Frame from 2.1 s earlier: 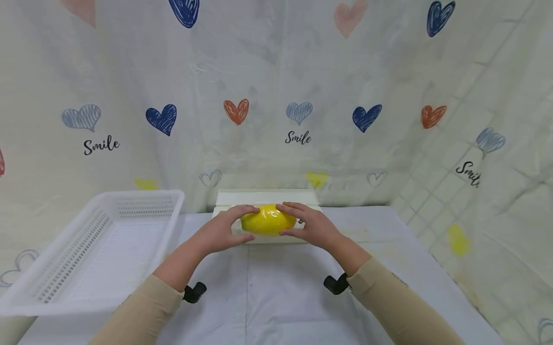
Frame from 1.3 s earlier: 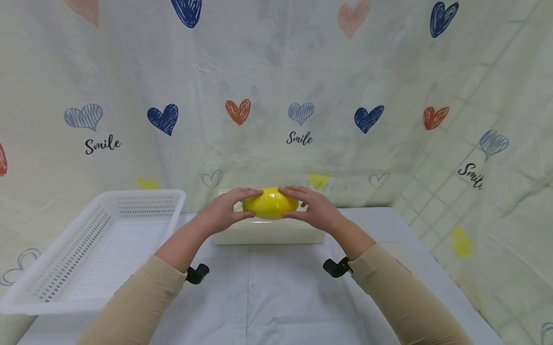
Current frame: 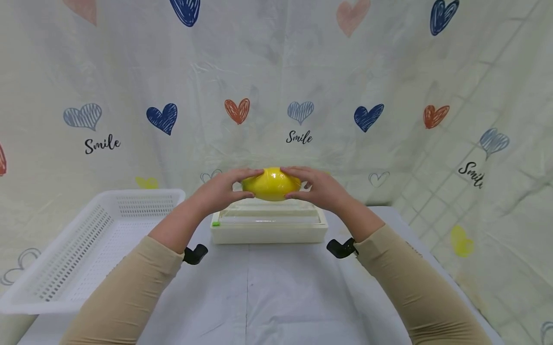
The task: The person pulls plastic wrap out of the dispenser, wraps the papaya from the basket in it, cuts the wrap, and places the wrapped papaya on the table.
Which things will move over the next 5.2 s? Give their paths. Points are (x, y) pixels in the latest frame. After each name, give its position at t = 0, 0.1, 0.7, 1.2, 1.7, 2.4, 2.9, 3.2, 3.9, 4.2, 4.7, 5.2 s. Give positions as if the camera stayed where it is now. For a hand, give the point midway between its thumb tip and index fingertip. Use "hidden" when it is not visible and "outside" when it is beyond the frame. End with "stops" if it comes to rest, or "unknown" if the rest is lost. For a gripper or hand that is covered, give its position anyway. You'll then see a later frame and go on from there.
yellow papaya: (271, 184) (271, 183) (272, 183) (272, 214) (269, 248) (269, 249) (268, 248) (268, 246) (270, 237) (269, 234) (270, 232) (270, 222)
clear plastic wrap sheet: (271, 190) (271, 189) (272, 189) (272, 214) (269, 244) (269, 244) (268, 243) (266, 241) (270, 235) (269, 232) (270, 230) (270, 222)
left hand: (267, 185) (266, 184) (267, 184) (267, 213) (264, 249) (264, 246) (261, 243) (251, 237) (263, 240) (262, 237) (262, 232) (261, 223)
right hand: (290, 184) (290, 183) (292, 183) (290, 211) (286, 246) (284, 254) (283, 252) (283, 250) (285, 238) (288, 234) (292, 235) (293, 225)

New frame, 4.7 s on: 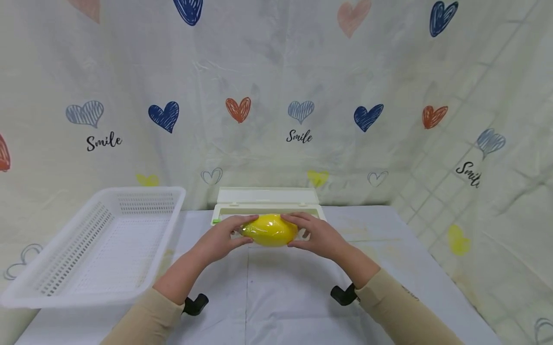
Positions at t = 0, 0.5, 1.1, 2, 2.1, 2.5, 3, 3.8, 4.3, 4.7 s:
yellow papaya: (270, 230) (271, 220) (272, 203) (275, 185) (275, 184) (276, 183) (273, 210) (271, 255) stops
clear plastic wrap sheet: (270, 228) (271, 220) (272, 205) (274, 189) (274, 188) (275, 188) (273, 210) (271, 249) stops
left hand: (262, 229) (261, 221) (263, 202) (265, 184) (265, 183) (265, 182) (264, 210) (266, 255) (264, 254) (261, 251)
right hand: (292, 233) (293, 223) (295, 204) (298, 186) (298, 186) (299, 185) (298, 211) (291, 256) stops

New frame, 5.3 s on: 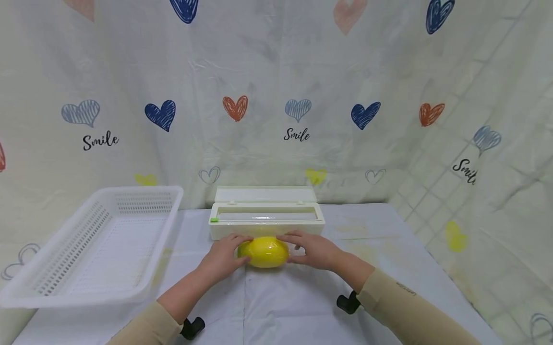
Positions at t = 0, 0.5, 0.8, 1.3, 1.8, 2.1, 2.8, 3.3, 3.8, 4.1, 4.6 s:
left hand: (259, 251) (258, 251) (258, 253) (254, 243) (230, 224) (223, 220) (227, 218) stops
right hand: (289, 252) (290, 248) (289, 248) (287, 245) (275, 234) (256, 227) (231, 219) (221, 220) (223, 221) (222, 221) (229, 222)

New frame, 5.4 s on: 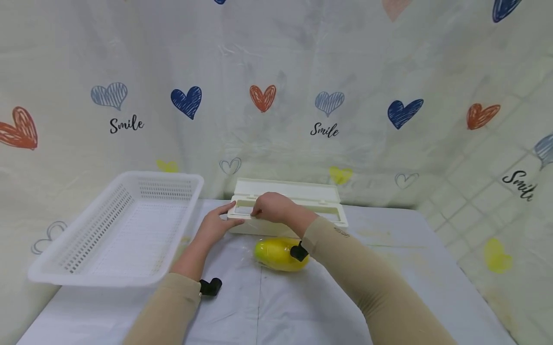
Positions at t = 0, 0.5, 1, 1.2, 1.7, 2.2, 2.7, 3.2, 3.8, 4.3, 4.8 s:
yellow papaya: (281, 254) (281, 254) (281, 254) (281, 254) (281, 254) (281, 254) (281, 254) (281, 254) (281, 254) (283, 257) (284, 265)
clear plastic wrap sheet: (280, 248) (280, 248) (280, 248) (280, 248) (280, 248) (280, 248) (280, 248) (280, 248) (292, 252) (293, 256) (293, 264)
left hand: (247, 211) (246, 211) (247, 211) (246, 210) (246, 212) (247, 212) (247, 212) (245, 213) (249, 224) (249, 236) (250, 251)
right hand: (260, 218) (267, 219) (288, 222) (293, 222) (321, 227) (350, 230) (347, 226) (340, 228) (340, 231) (345, 240) (353, 256)

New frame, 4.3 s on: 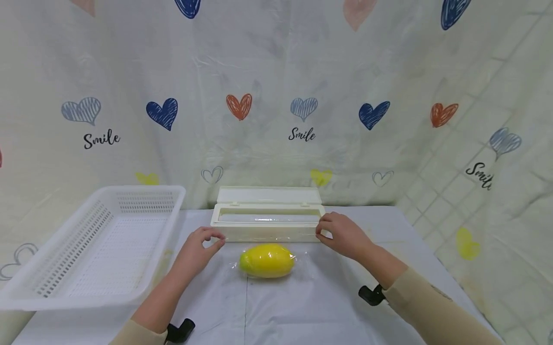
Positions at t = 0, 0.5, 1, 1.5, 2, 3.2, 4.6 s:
yellow papaya: (267, 261) (267, 268) (267, 273) (267, 276) (266, 271) (266, 267) (267, 283)
clear plastic wrap sheet: (269, 257) (268, 265) (269, 271) (268, 275) (267, 271) (267, 267) (263, 285)
left hand: (231, 242) (232, 256) (228, 273) (229, 281) (231, 275) (254, 255) (264, 280)
right hand: (325, 239) (333, 254) (336, 273) (328, 285) (322, 288) (302, 271) (288, 272)

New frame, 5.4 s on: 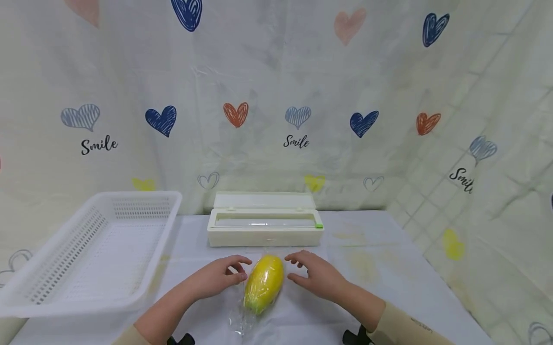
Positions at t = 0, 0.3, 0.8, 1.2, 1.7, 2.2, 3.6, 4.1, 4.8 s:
yellow papaya: (264, 284) (265, 283) (266, 284) (265, 283) (264, 283) (264, 283) (265, 277) (267, 275) (267, 272)
clear plastic wrap sheet: (261, 290) (261, 289) (264, 293) (264, 293) (264, 292) (264, 292) (265, 283) (267, 278) (268, 275)
left hand: (257, 273) (263, 269) (264, 272) (262, 272) (256, 279) (253, 326) (270, 319) (271, 306) (277, 301)
right hand: (292, 271) (287, 274) (281, 269) (281, 265) (286, 272) (288, 324) (281, 311) (285, 301) (284, 291)

